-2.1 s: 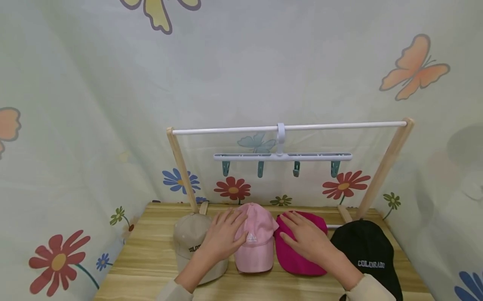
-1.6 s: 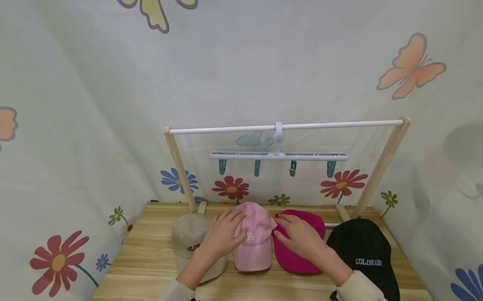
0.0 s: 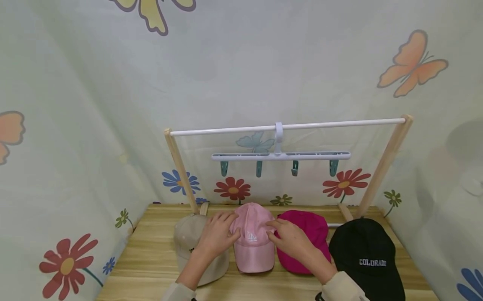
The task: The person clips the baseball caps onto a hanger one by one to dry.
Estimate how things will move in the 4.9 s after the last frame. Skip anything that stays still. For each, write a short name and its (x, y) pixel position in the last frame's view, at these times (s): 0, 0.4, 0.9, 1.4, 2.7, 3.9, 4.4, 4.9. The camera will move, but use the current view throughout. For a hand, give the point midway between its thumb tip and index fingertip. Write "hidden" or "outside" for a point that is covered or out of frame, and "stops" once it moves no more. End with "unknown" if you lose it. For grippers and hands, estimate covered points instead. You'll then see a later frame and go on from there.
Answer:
left hand: (243, 220) (244, 220) (245, 219) (245, 219) (247, 216) (246, 216) (247, 214) (246, 210)
right hand: (270, 226) (268, 224) (266, 222) (264, 220) (265, 215) (268, 211) stops

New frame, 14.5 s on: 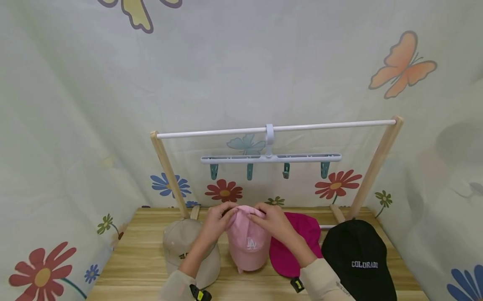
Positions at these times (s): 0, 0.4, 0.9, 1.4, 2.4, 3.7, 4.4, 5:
light pink LA baseball cap: (248, 239) (251, 241) (255, 241) (257, 240) (258, 236) (257, 231) (255, 227) (254, 223)
left hand: (242, 207) (244, 207) (246, 208) (249, 208) (249, 206) (251, 200) (250, 195) (250, 190)
right hand: (253, 213) (255, 215) (257, 215) (258, 211) (258, 209) (260, 204) (256, 199) (256, 195)

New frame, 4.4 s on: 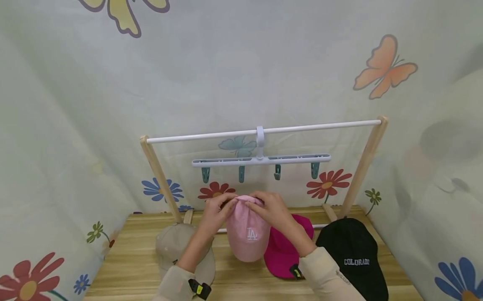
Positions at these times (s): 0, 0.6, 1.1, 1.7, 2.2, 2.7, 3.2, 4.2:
left hand: (243, 197) (242, 192) (238, 183) (242, 173) (247, 167) (249, 167) stops

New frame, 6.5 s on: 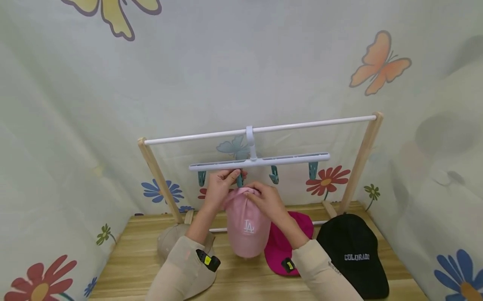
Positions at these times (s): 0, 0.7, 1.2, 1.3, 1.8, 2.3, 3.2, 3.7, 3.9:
light pink LA baseball cap: (248, 222) (250, 217) (245, 217) (245, 215) (248, 217) (248, 219) (244, 216) stops

